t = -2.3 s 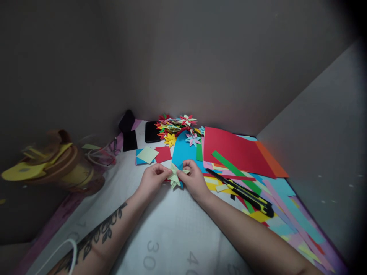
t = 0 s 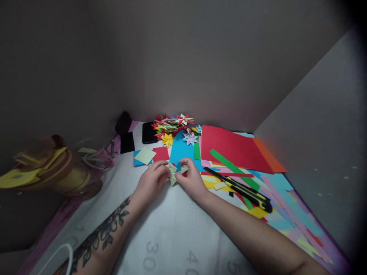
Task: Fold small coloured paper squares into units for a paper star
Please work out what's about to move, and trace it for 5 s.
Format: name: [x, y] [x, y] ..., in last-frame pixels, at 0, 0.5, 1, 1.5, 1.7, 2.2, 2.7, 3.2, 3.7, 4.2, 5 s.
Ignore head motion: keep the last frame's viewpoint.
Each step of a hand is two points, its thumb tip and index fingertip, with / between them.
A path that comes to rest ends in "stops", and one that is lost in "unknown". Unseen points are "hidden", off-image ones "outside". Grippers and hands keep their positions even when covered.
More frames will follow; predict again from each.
pale green, red and blue paper star: [174, 173] [172, 175] [174, 173] [172, 176] [172, 177] [171, 176] [171, 177] [179, 169] [170, 170] [165, 171] [169, 173]
left hand: [167, 174]/[171, 175] [165, 171]/[168, 173] [171, 172]/[170, 171] [167, 168]/[166, 170] [169, 170]/[167, 170] [169, 171]/[164, 169] [172, 175]/[167, 172] [167, 165]/[165, 166] [165, 167]/[166, 163] [167, 170]/[160, 163] [171, 177]/[167, 167]
right hand: [178, 174]/[179, 163] [176, 175]/[178, 165] [178, 173]/[179, 164] [174, 176]/[177, 165] [174, 177]/[176, 165] [174, 172]/[177, 164] [172, 176]/[176, 166] [180, 170]/[181, 164] [175, 177]/[168, 176] [170, 182]/[167, 172] [176, 172]/[174, 167]

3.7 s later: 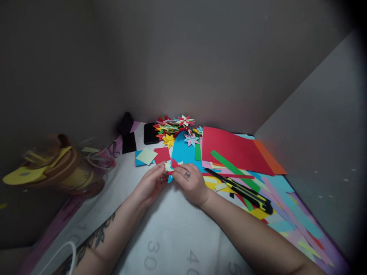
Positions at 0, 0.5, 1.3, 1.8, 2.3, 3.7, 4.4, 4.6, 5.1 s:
left hand: [166, 167]/[168, 164] [168, 170]/[161, 163] [172, 177]/[168, 167] [170, 176]/[169, 168] [174, 177]/[172, 173] [176, 173]/[176, 170] [169, 169]/[167, 164] [168, 170]/[164, 162] [167, 172]/[166, 164]
right hand: [176, 177]/[169, 176] [171, 182]/[168, 172] [177, 173]/[175, 167] [181, 173]/[177, 174] [177, 170]/[175, 171] [179, 169]/[177, 165] [181, 166]/[183, 158] [180, 168]/[182, 160] [178, 174]/[175, 170]

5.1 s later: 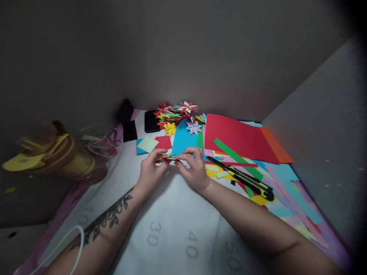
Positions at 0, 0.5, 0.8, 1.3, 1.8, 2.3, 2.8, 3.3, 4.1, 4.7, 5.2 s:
left hand: [168, 160]/[166, 152] [170, 161]/[169, 153] [175, 165]/[172, 154] [174, 163]/[173, 153] [174, 165]/[174, 158] [175, 164]/[173, 159] [176, 163]/[175, 160] [172, 163]/[165, 146] [174, 160]/[169, 155] [175, 162]/[169, 156] [167, 154]/[170, 152]
right hand: [178, 161]/[176, 158] [176, 161]/[174, 161] [178, 159]/[176, 160] [178, 157]/[179, 160] [178, 158]/[176, 159] [180, 155]/[179, 156] [179, 155]/[180, 156] [179, 158]/[174, 156] [175, 156]/[178, 155] [176, 159]/[180, 153] [177, 167]/[173, 169]

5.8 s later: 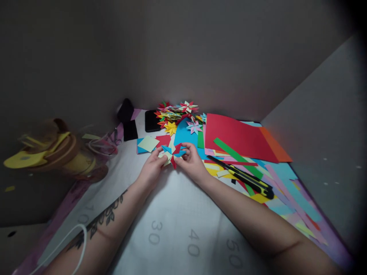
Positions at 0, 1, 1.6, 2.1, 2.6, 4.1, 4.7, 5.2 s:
left hand: [171, 156]/[168, 148] [175, 160]/[168, 149] [169, 155]/[162, 147] [167, 159]/[170, 145] [172, 158]/[163, 145] [171, 161]/[170, 157] [169, 163]/[170, 158] [170, 165]/[172, 158]
right hand: [176, 158]/[181, 145] [174, 164]/[175, 153] [174, 164]/[175, 154] [187, 156]/[182, 155] [186, 152]/[186, 144] [178, 163]/[175, 160] [180, 160]/[176, 161] [179, 159]/[179, 160]

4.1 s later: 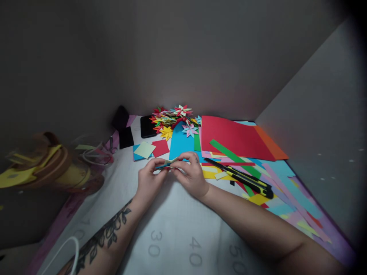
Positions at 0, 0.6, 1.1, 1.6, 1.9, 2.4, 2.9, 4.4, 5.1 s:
left hand: [167, 167]/[166, 163] [165, 169]/[167, 164] [167, 172]/[168, 164] [170, 170]/[165, 161] [171, 170]/[166, 162] [176, 173]/[169, 162] [172, 167]/[163, 157] [169, 172]/[168, 162] [169, 171]/[165, 160]
right hand: [175, 169]/[171, 166] [176, 166]/[173, 167] [175, 165]/[175, 166] [173, 168]/[171, 169] [174, 167]/[171, 169] [174, 166]/[179, 158] [175, 164]/[177, 153] [176, 166]/[173, 170] [174, 166]/[172, 169]

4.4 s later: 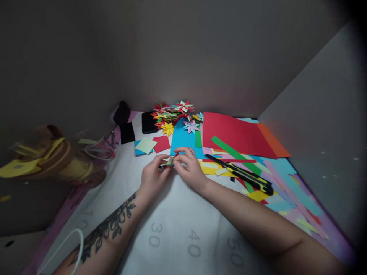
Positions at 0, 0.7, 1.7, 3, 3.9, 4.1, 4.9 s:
left hand: [169, 167]/[169, 157] [169, 166]/[166, 155] [176, 168]/[169, 157] [171, 164]/[169, 162] [169, 165]/[171, 162] [168, 166]/[171, 163] [174, 166]/[169, 162]
right hand: [176, 161]/[173, 165] [174, 161]/[173, 164] [174, 161]/[177, 151] [175, 162]/[173, 164] [176, 160]/[175, 164] [175, 161]/[176, 162] [174, 162]/[174, 166]

